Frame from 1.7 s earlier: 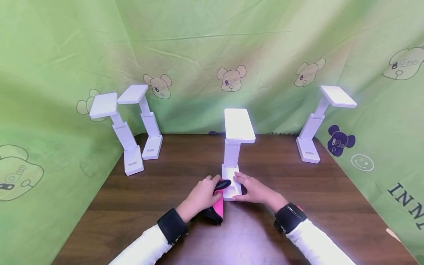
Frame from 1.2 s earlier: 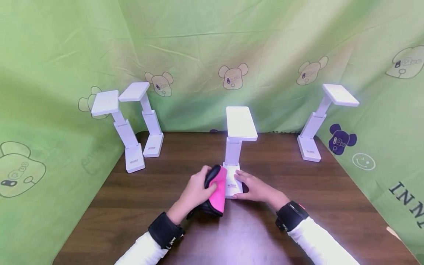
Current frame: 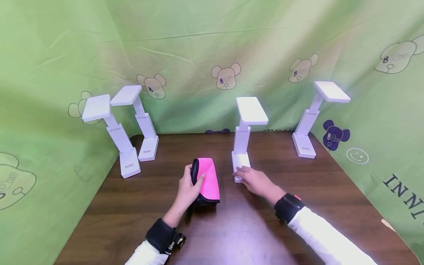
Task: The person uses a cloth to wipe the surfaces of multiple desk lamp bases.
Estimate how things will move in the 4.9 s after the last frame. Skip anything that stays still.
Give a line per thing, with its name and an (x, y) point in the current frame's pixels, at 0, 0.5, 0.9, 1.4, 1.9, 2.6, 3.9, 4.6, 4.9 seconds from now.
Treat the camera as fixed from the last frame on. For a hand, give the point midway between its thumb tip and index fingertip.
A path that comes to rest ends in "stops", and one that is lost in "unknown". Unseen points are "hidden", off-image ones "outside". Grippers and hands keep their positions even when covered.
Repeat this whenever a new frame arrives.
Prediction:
pink cloth with black edging: (207, 182) (209, 184) (209, 185) (210, 185) (213, 185) (214, 186) (234, 167) (231, 173) (234, 175)
white folding desk lamp: (242, 139) (270, 128) (287, 123) (292, 120) stops
left hand: (200, 173) (202, 175) (202, 175) (204, 176) (207, 176) (208, 178) (236, 167) (225, 165) (208, 157)
right hand: (238, 180) (269, 162) (284, 156) (290, 152) (290, 152) (293, 152) (236, 163) (235, 164) (239, 166)

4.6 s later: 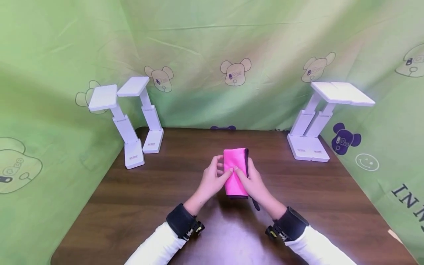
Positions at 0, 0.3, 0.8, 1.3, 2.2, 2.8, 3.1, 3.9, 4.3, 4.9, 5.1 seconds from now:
pink cloth with black edging: (235, 172) (239, 175) (247, 180) (250, 181) (258, 181) (246, 170) (228, 163) (233, 180) (229, 167) (231, 179) (235, 183)
white folding desk lamp: (151, 116) (151, 116) (151, 116) (152, 120) (215, 140) (230, 147) stops
left hand: (229, 164) (213, 155) (155, 150) (161, 152) (219, 181) (232, 193) (221, 194) (220, 194) (218, 195) (217, 190) (219, 187)
right hand: (240, 164) (244, 166) (252, 170) (254, 172) (263, 171) (247, 165) (231, 166) (231, 178) (229, 167) (228, 178) (230, 183)

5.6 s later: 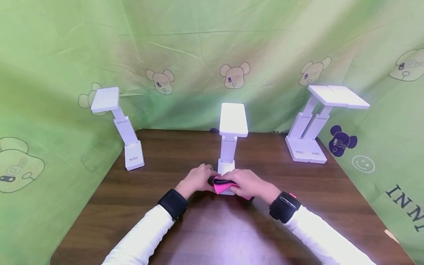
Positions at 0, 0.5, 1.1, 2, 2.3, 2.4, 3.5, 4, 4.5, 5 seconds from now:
pink cloth with black edging: (225, 185) (244, 185) (224, 185) (252, 176) (245, 169) (241, 169) (248, 200) (246, 169) (242, 176) (247, 202)
right hand: (224, 187) (244, 186) (224, 185) (249, 170) (248, 164) (246, 162) (239, 188) (248, 161) (241, 167) (240, 188)

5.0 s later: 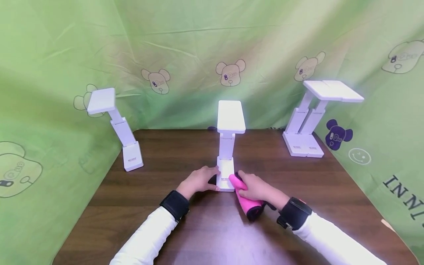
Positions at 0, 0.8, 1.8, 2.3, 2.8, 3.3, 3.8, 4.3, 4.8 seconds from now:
pink cloth with black edging: (246, 198) (214, 198) (246, 196) (215, 199) (235, 196) (253, 182) (228, 173) stops
left hand: (220, 184) (218, 179) (219, 182) (219, 182) (219, 183) (219, 181) (224, 160) stops
right hand: (239, 185) (216, 200) (245, 197) (218, 200) (237, 199) (249, 175) (231, 165) (234, 163) (230, 162)

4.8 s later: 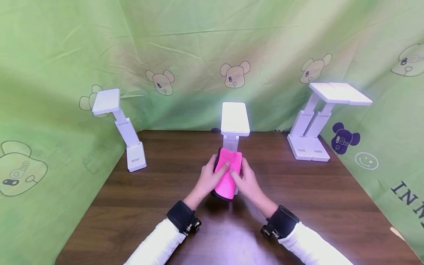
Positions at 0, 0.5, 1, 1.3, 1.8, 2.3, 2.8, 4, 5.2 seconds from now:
pink cloth with black edging: (228, 174) (211, 165) (216, 164) (215, 177) (210, 202) (208, 170) (214, 166) (209, 162) (209, 175)
left hand: (227, 161) (208, 156) (215, 156) (219, 165) (221, 192) (206, 163) (213, 164) (208, 158) (209, 167)
right hand: (234, 165) (229, 182) (229, 188) stops

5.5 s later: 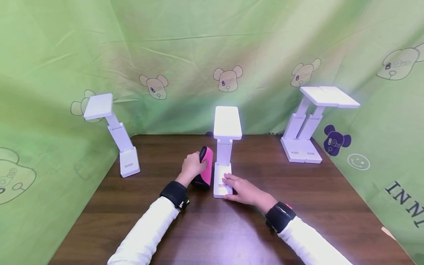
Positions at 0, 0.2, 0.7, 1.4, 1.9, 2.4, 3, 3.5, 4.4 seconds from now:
pink cloth with black edging: (206, 167) (209, 169) (210, 193) (210, 179) (200, 170) (200, 172) (207, 179) (209, 180) (215, 177)
white folding desk lamp: (224, 152) (224, 151) (224, 151) (224, 151) (223, 151) (237, 136) (261, 125) (278, 125) (280, 125)
left hand: (203, 163) (207, 166) (216, 178) (209, 170) (196, 162) (197, 165) (204, 171) (207, 173) (212, 168)
right hand: (224, 192) (224, 192) (223, 192) (223, 191) (217, 198) (234, 176) (260, 161) (276, 158) (260, 158)

